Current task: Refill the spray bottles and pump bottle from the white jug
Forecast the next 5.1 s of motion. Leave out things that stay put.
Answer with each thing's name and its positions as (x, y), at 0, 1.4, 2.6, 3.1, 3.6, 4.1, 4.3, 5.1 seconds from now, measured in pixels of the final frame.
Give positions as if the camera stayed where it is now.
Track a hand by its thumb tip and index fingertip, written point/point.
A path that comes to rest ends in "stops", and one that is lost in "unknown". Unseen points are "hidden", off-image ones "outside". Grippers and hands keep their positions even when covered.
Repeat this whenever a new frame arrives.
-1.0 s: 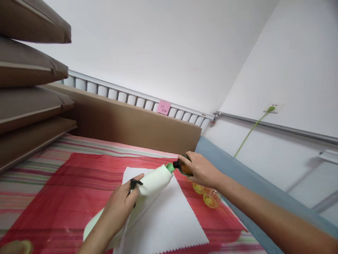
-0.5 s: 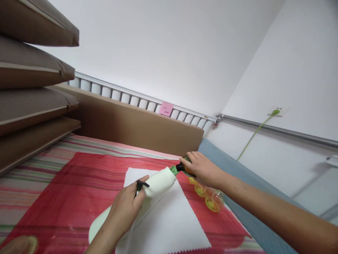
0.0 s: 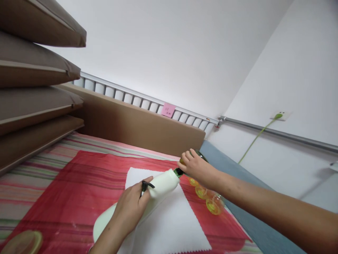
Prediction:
white detergent jug: (149, 198) (150, 199) (146, 184) (155, 191) (161, 179) stops
dark green pump bottle: (190, 163) (196, 163) (204, 178) (200, 247) outside outside (148, 251) (152, 228)
black pump head with tube: (145, 186) (149, 190) (120, 183) (135, 190) (115, 182) (116, 185) (127, 190) (145, 187)
left hand: (147, 186)/(153, 177) (152, 190)/(156, 181) (127, 174)/(134, 163) (140, 182)/(144, 173) (119, 174)/(131, 167) (121, 175)/(136, 166) (132, 179)/(144, 172) (148, 193)/(146, 186)
right hand: (196, 174)/(182, 163) (182, 173)/(176, 169) (200, 185)/(201, 160) outside/(199, 219) outside/(163, 231) outside/(152, 218) outside/(152, 210) (150, 245)/(160, 188)

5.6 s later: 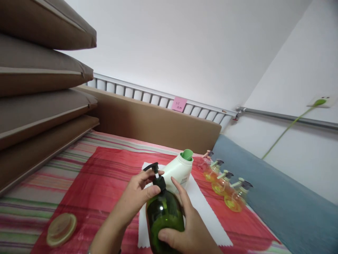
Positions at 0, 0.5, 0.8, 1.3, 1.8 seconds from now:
dark green pump bottle: (165, 220) (157, 217) (152, 214) (144, 213) (131, 207)
black pump head with tube: (157, 177) (151, 172) (147, 172) (137, 171) (120, 172)
left hand: (161, 185)/(162, 170) (154, 182)/(147, 162) (145, 182)/(142, 161) (142, 182)/(138, 157) (122, 178)/(118, 150)
right hand: (164, 235)/(172, 180) (153, 226)/(167, 176) (148, 223)/(163, 174) (140, 225)/(156, 173) (125, 213)/(142, 171)

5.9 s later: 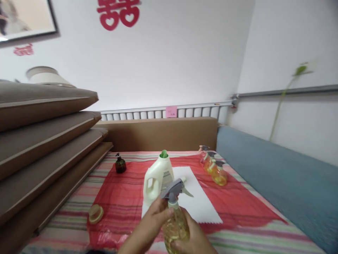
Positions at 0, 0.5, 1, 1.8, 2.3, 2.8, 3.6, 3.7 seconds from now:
white detergent jug: (159, 178) (159, 178) (159, 178) (159, 178) (167, 179) (170, 182) (173, 183) (173, 184)
yellow spray bottle: (176, 230) (182, 225) (174, 222) hidden hidden (223, 181) (213, 173) (214, 174)
grey trigger spray head with tube: (174, 190) (169, 194) (162, 187) (136, 175) (147, 169) (158, 164) (165, 165) (165, 165)
left hand: (178, 211)/(179, 197) (185, 205)/(181, 198) (166, 190)/(166, 189) (141, 171)/(147, 170) (154, 168)/(155, 167) (165, 166)/(163, 172) (172, 168)/(169, 174) (172, 168)/(170, 174)
right hand: (173, 242)/(169, 210) (178, 239)/(176, 202) (172, 239)/(172, 205) unknown

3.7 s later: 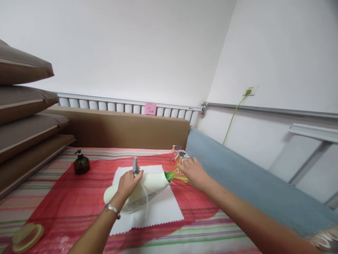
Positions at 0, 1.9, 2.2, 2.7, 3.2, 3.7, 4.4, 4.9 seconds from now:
white detergent jug: (140, 189) (122, 192) (122, 189) (123, 185) stops
yellow spray bottle: (181, 174) (171, 169) (183, 205) (153, 231) (142, 231) (138, 224) (139, 239) (140, 230)
grey trigger spray head with tube: (135, 167) (114, 169) (102, 175) (87, 178) (92, 177) (124, 193) (133, 196) (131, 193)
left hand: (142, 170)/(139, 176) (120, 171)/(123, 176) (109, 174)/(115, 176) (97, 177)/(104, 175) (102, 178)/(111, 174) (130, 195)/(136, 192) (139, 211)/(147, 201) (136, 205)/(136, 194)
right hand: (189, 173)/(179, 166) (174, 175)/(168, 158) (178, 208)/(185, 190) (153, 248)/(155, 214) (141, 253)/(144, 214) (137, 245)/(141, 207) outside/(137, 210) (136, 247)/(143, 207)

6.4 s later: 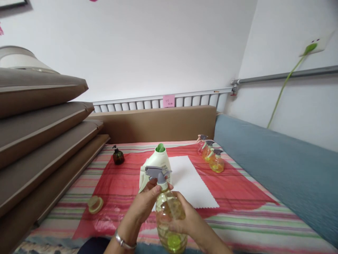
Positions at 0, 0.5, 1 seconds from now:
yellow spray bottle: (171, 221) (169, 214) (166, 199)
grey trigger spray head with tube: (157, 174) (146, 172) (135, 172)
left hand: (161, 186)/(165, 179) (151, 180)/(152, 173) (145, 179)/(145, 171)
right hand: (168, 227)/(165, 195) (180, 190)/(164, 193) (175, 197)/(167, 193)

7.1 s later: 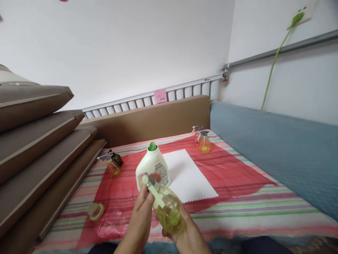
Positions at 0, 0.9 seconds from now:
left hand: (153, 187)/(155, 177) (163, 189)/(164, 182)

